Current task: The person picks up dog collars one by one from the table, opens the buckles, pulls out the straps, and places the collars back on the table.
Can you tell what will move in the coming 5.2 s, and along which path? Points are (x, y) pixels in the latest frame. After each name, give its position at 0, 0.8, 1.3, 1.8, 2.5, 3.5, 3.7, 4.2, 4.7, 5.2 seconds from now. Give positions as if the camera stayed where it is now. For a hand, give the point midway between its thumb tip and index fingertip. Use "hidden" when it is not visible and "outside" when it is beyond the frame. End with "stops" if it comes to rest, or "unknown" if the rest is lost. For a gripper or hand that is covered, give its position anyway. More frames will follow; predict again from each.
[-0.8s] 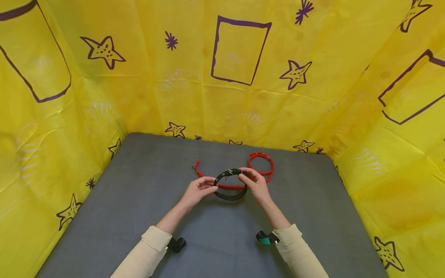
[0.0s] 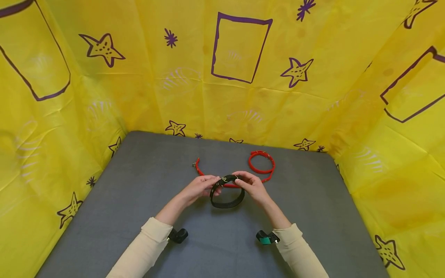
black dog collar: (227, 192) (224, 191) (225, 182) (228, 187) (229, 186) (228, 192) stops
right hand: (231, 179) (231, 174) (226, 177) (226, 179) (228, 179) (229, 184) (229, 184) (229, 185) (228, 187) (227, 189)

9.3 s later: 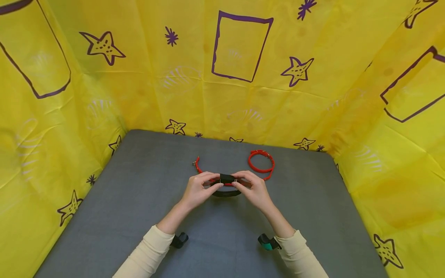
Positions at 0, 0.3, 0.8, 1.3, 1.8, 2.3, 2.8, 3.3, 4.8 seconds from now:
right hand: (230, 183) (231, 183) (229, 185) (227, 186) (226, 188) (224, 190) (225, 190) stops

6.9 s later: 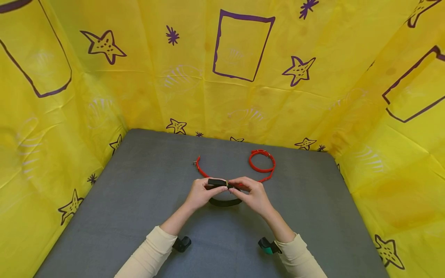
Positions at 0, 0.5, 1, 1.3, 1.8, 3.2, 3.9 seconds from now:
left hand: (223, 187) (222, 188) (221, 187) (221, 188) (223, 189) (222, 190) (212, 184)
right hand: (227, 189) (228, 189) (230, 190) (230, 191) (227, 191) (228, 192) (240, 187)

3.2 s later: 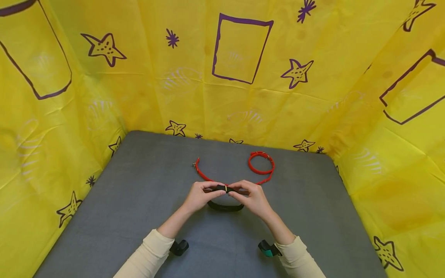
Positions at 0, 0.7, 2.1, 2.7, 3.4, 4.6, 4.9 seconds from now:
left hand: (221, 191) (212, 185) (184, 180) (184, 181) (184, 181) (185, 176) (196, 176)
right hand: (227, 193) (239, 188) (271, 192) (272, 194) (271, 194) (273, 192) (276, 190)

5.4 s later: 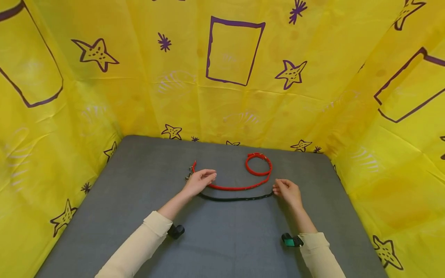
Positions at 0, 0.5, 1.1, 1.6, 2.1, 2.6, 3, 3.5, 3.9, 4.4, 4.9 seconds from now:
red dog collar: (258, 164) (258, 164) (258, 164) (258, 164) (259, 164) (258, 162) (252, 159) (240, 160) (233, 162) (229, 166) (227, 172)
left hand: (213, 175) (227, 169) (238, 164) (242, 162) (243, 160) (242, 160) (235, 161) (224, 163) (217, 166) (212, 169) (210, 174)
right hand: (275, 181) (277, 173) (276, 168) (273, 166) (271, 163) (268, 160) (263, 158) (252, 162) (244, 166) (242, 169) (241, 166)

